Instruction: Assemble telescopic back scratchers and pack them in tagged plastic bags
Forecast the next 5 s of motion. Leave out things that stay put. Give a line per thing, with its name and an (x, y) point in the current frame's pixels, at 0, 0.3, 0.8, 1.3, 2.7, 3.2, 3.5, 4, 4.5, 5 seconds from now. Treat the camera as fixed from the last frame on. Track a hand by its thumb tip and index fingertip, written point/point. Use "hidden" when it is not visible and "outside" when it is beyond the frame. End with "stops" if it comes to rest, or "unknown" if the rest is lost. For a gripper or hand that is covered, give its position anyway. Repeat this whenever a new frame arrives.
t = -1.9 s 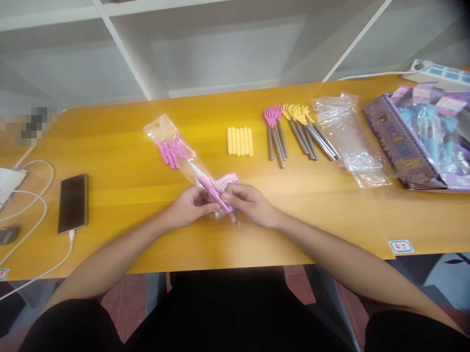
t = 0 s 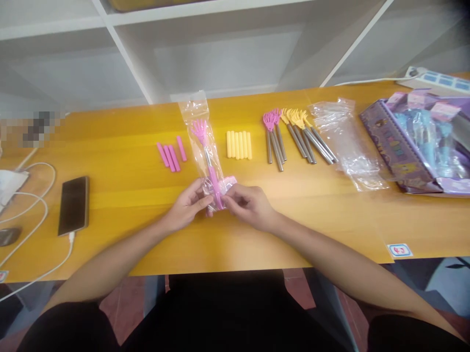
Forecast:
pink back scratcher in clear plastic bag: (207, 158) (207, 162) (199, 204) (217, 236) (222, 250) stops
pink and purple paper tag: (228, 184) (228, 184) (228, 184) (229, 192) (215, 201) (220, 190) (228, 184) (233, 183) (233, 181) (223, 187)
left hand: (213, 198)/(217, 186) (210, 201)/(215, 191) (183, 166)/(182, 165) (204, 182)/(197, 190) (204, 191)/(212, 207) (217, 207)/(213, 189) (217, 210)/(221, 195) (214, 208)/(223, 186) (214, 209)/(223, 186) (209, 203)/(222, 183)
right hand: (222, 199)/(231, 207) (222, 206)/(234, 210) (223, 209)/(238, 213) (232, 194)/(242, 192) (226, 207)/(227, 209) (230, 197)/(217, 187) (232, 192)/(224, 177) (237, 184)/(236, 177) (238, 184)/(239, 177) (233, 186)/(235, 186)

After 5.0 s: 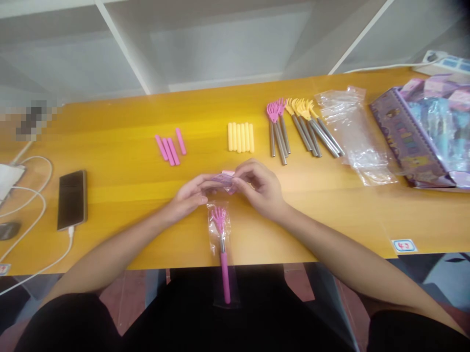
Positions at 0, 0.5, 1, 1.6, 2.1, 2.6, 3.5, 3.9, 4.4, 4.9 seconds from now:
pink and purple paper tag: (223, 181) (221, 180) (219, 188) (220, 195) (220, 195) (220, 197) (218, 197) (219, 198) stops
left hand: (209, 197)/(222, 177) (205, 194)/(217, 176) (204, 192)/(224, 177) (205, 193)/(226, 176) (214, 199)/(224, 172) (217, 200)/(227, 188) (221, 201)/(228, 191) (220, 203)/(226, 188) (220, 205)/(228, 189) (220, 206)/(229, 190)
right hand: (234, 180)/(236, 180) (229, 182)/(231, 181) (230, 187)/(221, 182) (232, 184)/(227, 169) (229, 186)/(227, 184) (230, 194)/(227, 196) (226, 200)/(225, 193) (222, 203)/(214, 183) (220, 207)/(211, 183) (224, 211)/(210, 184)

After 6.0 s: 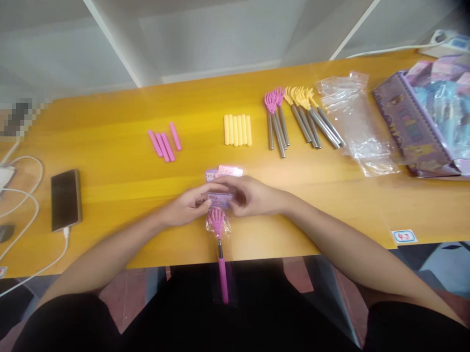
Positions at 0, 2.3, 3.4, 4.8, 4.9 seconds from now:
pink back scratcher in clear plastic bag: (220, 246) (468, 110) outside stops
pink and purple paper tag: (220, 199) outside outside stops
telescopic back scratcher with pink claw: (277, 132) (277, 132) (277, 132) (296, 133) (296, 134)
pink handle sleeve: (155, 143) (155, 143) (154, 147) (172, 154) (158, 149)
left hand: (213, 202)/(229, 189) (219, 214)/(224, 213) (151, 146)/(143, 137) (169, 158)/(173, 152) (161, 155)/(166, 149)
right hand: (231, 208)/(210, 190) outside/(439, 72) (278, 129)/(285, 137) (288, 119)/(286, 137) (286, 122)/(283, 138)

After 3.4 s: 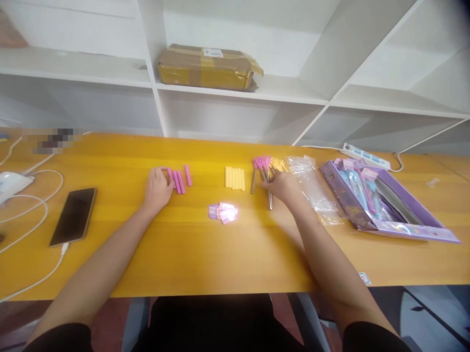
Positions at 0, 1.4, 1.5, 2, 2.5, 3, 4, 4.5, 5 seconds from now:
telescopic back scratcher with pink claw: (267, 184) (278, 187) (278, 187) (267, 191) (262, 191) (260, 192) (254, 195) (256, 195) (250, 190)
pink handle sleeve: (170, 179) (189, 187) (180, 182) (202, 203) (192, 192) (202, 200) (202, 200) (203, 203) (199, 198)
left hand: (171, 178)/(166, 170) (190, 190)/(190, 185) (185, 186)/(186, 182) (204, 205)/(207, 201) (195, 195)/(200, 191) (203, 203)/(207, 200) (202, 203)/(209, 198) (203, 207)/(212, 201) (200, 200)/(207, 195)
right hand: (266, 182)/(272, 188) (274, 178)/(273, 188) (273, 179)/(271, 189) (266, 185)/(257, 192) (263, 188)/(254, 193) (263, 189)/(254, 193) (259, 194)/(249, 195) (259, 195)/(249, 197) (281, 181)/(268, 182)

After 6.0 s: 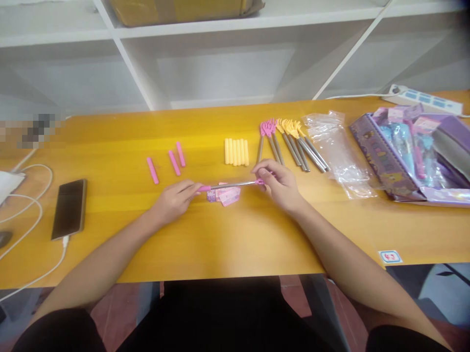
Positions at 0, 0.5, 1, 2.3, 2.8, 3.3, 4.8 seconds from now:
telescopic back scratcher with pink claw: (242, 184) (238, 191) (234, 196) (251, 212) (252, 215) (243, 214) (231, 213)
pink handle sleeve: (198, 190) (202, 195) (205, 199) (107, 221) (111, 223) stops
left hand: (196, 193)/(205, 187) (199, 197)/(208, 192) (202, 201)/(212, 196) (110, 214)/(114, 216) unknown
right hand: (259, 169)/(254, 174) (250, 177)/(244, 182) (246, 181)/(239, 186) (392, 199)/(375, 197) (391, 205)/(379, 202) (372, 203)/(361, 197) (363, 206)/(348, 201)

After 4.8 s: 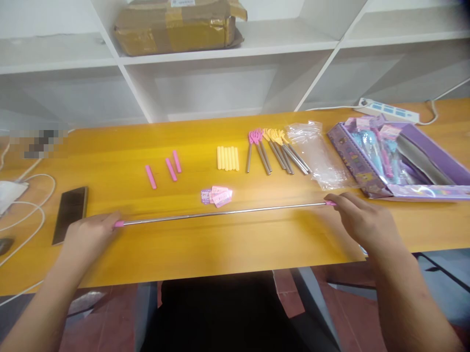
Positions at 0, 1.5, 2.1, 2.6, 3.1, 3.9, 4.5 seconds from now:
telescopic back scratcher with pink claw: (224, 213) (216, 219) (214, 221) (219, 219) (215, 222) (245, 210) (238, 209)
pink handle sleeve: (112, 226) (192, 223) (190, 223) (188, 217) (187, 220) (98, 207) (101, 213)
left hand: (112, 220)/(112, 223) (198, 220)/(190, 225) (190, 220)/(191, 226) (200, 220)/(197, 219) (187, 210)/(188, 224) (104, 193)/(95, 210) (107, 201)/(102, 215)
right hand: (341, 203)/(328, 199) (233, 217)/(235, 222) (232, 220)/(234, 225) (240, 217)/(243, 225) (235, 222)/(240, 231) (385, 202)/(369, 205) (355, 205)/(349, 197)

